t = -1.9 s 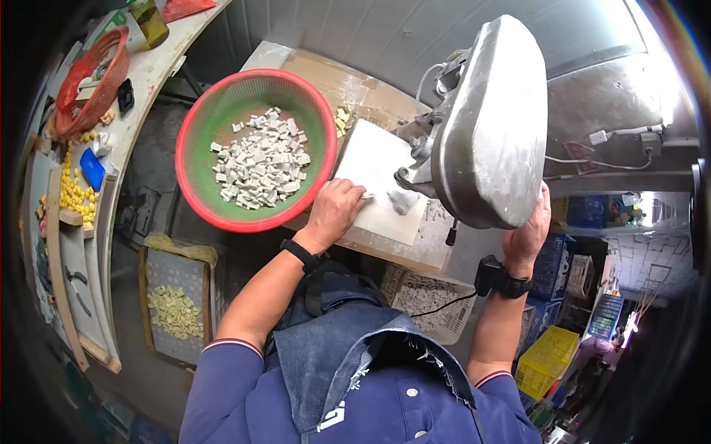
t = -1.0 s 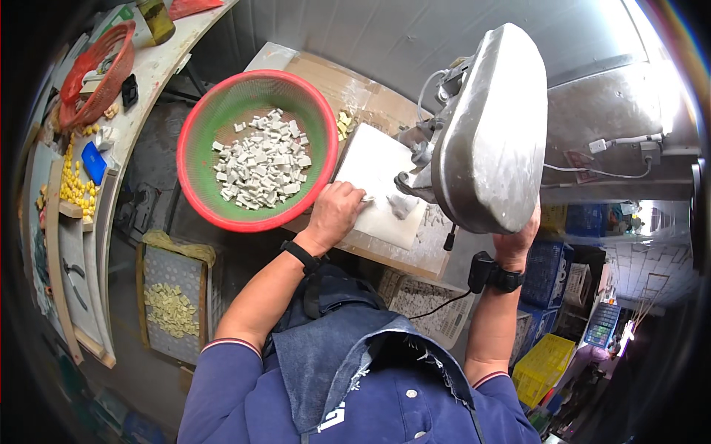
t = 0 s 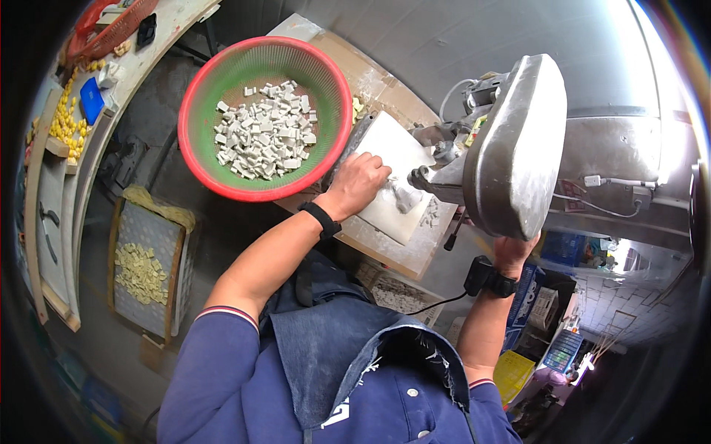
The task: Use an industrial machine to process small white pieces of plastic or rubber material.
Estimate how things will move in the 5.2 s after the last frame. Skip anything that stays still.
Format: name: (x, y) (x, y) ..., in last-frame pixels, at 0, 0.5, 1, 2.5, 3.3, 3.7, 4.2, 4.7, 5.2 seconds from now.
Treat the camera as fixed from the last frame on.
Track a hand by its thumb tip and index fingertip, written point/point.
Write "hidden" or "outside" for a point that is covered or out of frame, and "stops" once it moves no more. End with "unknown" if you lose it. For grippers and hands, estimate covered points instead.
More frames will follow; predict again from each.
drill press feed handle with black knobs: (450, 242) (451, 241) (448, 240) (440, 226) stops
right hand: (519, 209)/(524, 196) (526, 210)/(527, 193) (519, 210)/(524, 198) (518, 227)/(523, 210) (519, 231)/(522, 212) (518, 231)/(520, 213) (518, 231)/(520, 211) (516, 230)/(519, 212) (518, 224)/(514, 218)

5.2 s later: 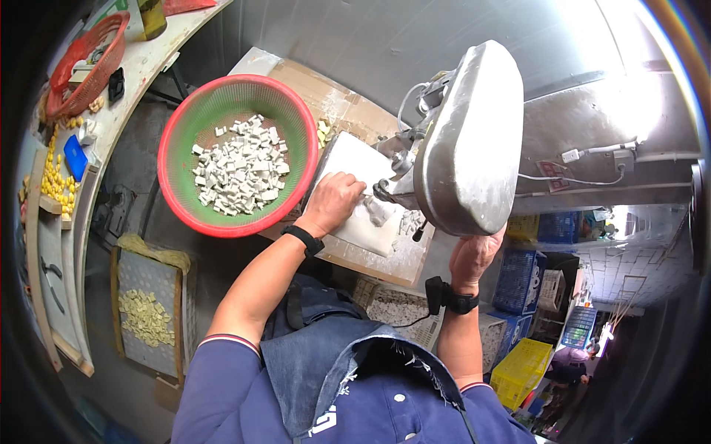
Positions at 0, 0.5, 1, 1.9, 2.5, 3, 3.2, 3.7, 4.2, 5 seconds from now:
small white plastic piece: (366, 192) (366, 189) (310, 203) hidden hidden hidden hidden hidden hidden hidden
drill press feed handle with black knobs: (418, 234) (427, 246) stops
left hand: (358, 194)/(361, 191) (360, 194)/(360, 189) (307, 209)/(307, 204) (229, 201)/(224, 184) (253, 248)/(254, 242) (253, 253)/(255, 246) (290, 239)/(294, 233) (368, 249)/(375, 245) (431, 282)/(439, 281) (435, 294)/(446, 289)
right hand: (491, 217)/(487, 211) (496, 201)/(497, 180) (497, 200)/(499, 180) (493, 198)/(493, 184) (393, 256)/(400, 252) (383, 248)/(385, 245) (384, 247)/(384, 248) (398, 283)/(398, 281) (436, 314)/(435, 308) (446, 307)/(448, 295)

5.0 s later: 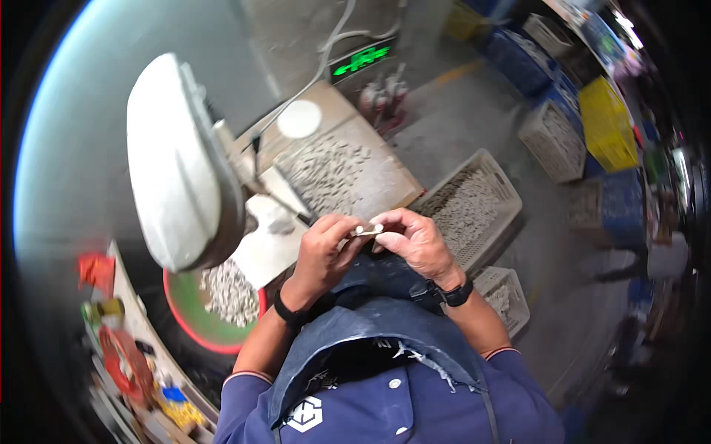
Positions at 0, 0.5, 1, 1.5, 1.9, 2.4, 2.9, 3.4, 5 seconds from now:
small white plastic piece: (368, 231) (281, 262) (263, 240) (264, 228) (264, 223) stops
drill press feed handle with black knobs: (299, 221) (299, 221) (299, 221) (300, 220) (302, 221) (302, 219) (289, 230) (288, 228) (267, 226)
left hand: (359, 237)/(358, 225) (284, 270)/(276, 262) (265, 246)/(258, 242) (265, 234)/(260, 230) (263, 230)/(260, 226) stops
right hand: (378, 237)/(370, 224) (343, 220)/(337, 214) (289, 138)/(284, 123) (272, 112)/(264, 111) (277, 126)/(268, 113) (290, 125)/(275, 109) (283, 128)/(271, 121) (281, 124)/(269, 116) (303, 176)/(299, 169)

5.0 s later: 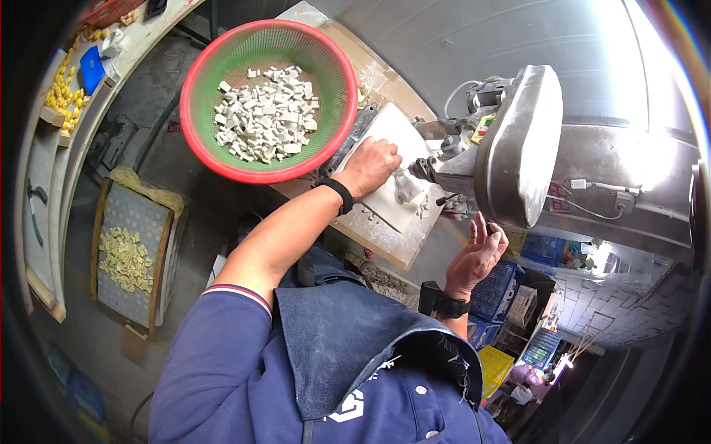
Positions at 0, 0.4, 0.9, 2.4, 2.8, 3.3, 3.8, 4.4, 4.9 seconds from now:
drill press feed handle with black knobs: (441, 201) (443, 196) (447, 193) (448, 230) (450, 232) (450, 232) (450, 232) (450, 230) (440, 220)
right hand: (498, 236)/(494, 225) (492, 238)/(488, 227) (482, 241)/(480, 229) (516, 208)/(521, 193) (463, 206)/(464, 197) (406, 201)/(414, 189) (403, 201)/(417, 182) (518, 209)/(525, 196) (516, 216)/(520, 205)

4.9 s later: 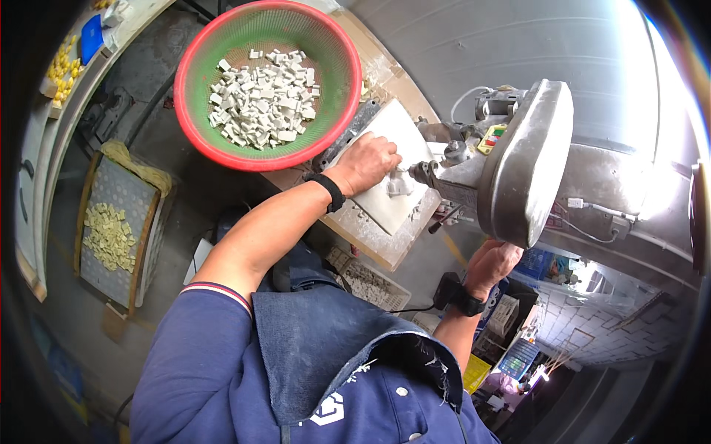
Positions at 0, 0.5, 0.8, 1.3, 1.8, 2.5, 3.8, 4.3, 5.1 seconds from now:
drill press feed handle with black knobs: (434, 228) (433, 214) (434, 210) (438, 232) (446, 237) stops
left hand: (387, 163)/(394, 163) (386, 162)/(392, 164) (389, 162)/(392, 163) (391, 163)/(391, 165) (389, 166)/(383, 162) (261, 107)/(261, 93) (227, 303)/(224, 300) (225, 283)/(223, 282) (310, 220)/(305, 211)
right hand: (512, 230)/(517, 219) (502, 245)/(499, 236) (497, 247)/(494, 238) (514, 224)/(519, 212) (519, 221)/(520, 202) (471, 234)/(463, 229) (387, 185)/(391, 179) (390, 162)/(388, 159) (412, 146)/(408, 141)

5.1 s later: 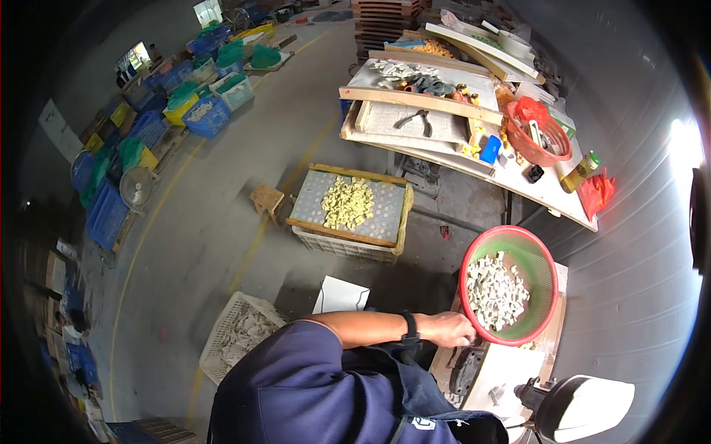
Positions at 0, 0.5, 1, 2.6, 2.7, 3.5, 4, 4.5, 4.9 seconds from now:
small white plastic piece: hidden hidden (487, 334) (478, 383) (479, 383) (507, 383) stops
left hand: (465, 344)/(466, 341) (479, 363)/(486, 356) (483, 332)/(486, 331) (476, 381)/(485, 379) (476, 381)/(486, 380) (505, 377)/(508, 378) (507, 379)/(505, 381) stops
right hand: (509, 405)/(510, 401) (499, 345)/(499, 339) (486, 341)/(488, 329) (476, 391)/(481, 388) (476, 392)/(480, 389) outside outside outside outside

